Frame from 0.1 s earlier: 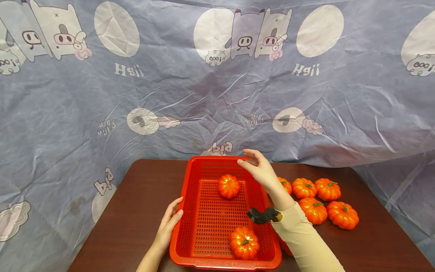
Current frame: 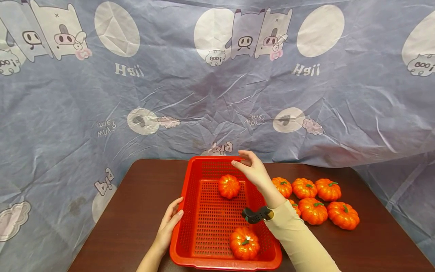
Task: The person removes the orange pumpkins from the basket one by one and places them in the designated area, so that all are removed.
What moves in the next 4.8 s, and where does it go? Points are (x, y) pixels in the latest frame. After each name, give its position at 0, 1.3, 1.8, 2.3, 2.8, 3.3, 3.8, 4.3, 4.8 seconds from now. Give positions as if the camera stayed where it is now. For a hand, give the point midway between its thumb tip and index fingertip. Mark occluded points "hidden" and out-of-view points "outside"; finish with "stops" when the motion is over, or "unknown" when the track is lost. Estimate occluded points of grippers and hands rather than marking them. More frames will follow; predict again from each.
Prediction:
small orange pumpkin: (229, 187) (229, 187) (229, 192) (228, 189) (233, 180) (257, 177) (286, 185) (307, 202) (322, 225)
right hand: (240, 157) (229, 178) (229, 186) (229, 183) (238, 176) (263, 175) (289, 184) (311, 200) (326, 223)

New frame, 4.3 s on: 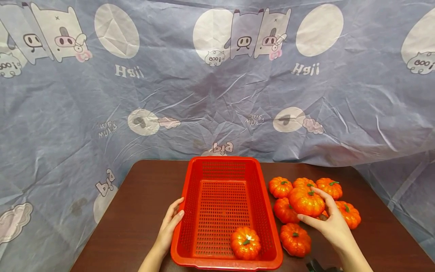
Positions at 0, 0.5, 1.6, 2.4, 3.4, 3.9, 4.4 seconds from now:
small orange pumpkin: (307, 202) (323, 224) (326, 239) stops
right hand: (311, 200) (327, 223) (332, 238) (332, 215) (275, 216) (255, 231) (245, 240)

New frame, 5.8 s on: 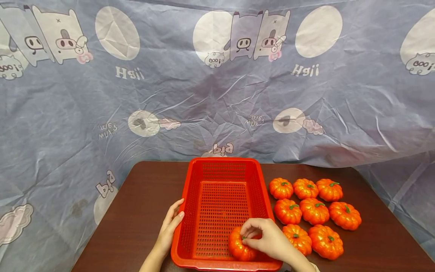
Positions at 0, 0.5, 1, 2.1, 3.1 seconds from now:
small orange pumpkin: (243, 243) (257, 236) (296, 231) (362, 244) (359, 248)
right hand: (247, 240) (272, 227) (315, 220) (379, 229) (376, 232)

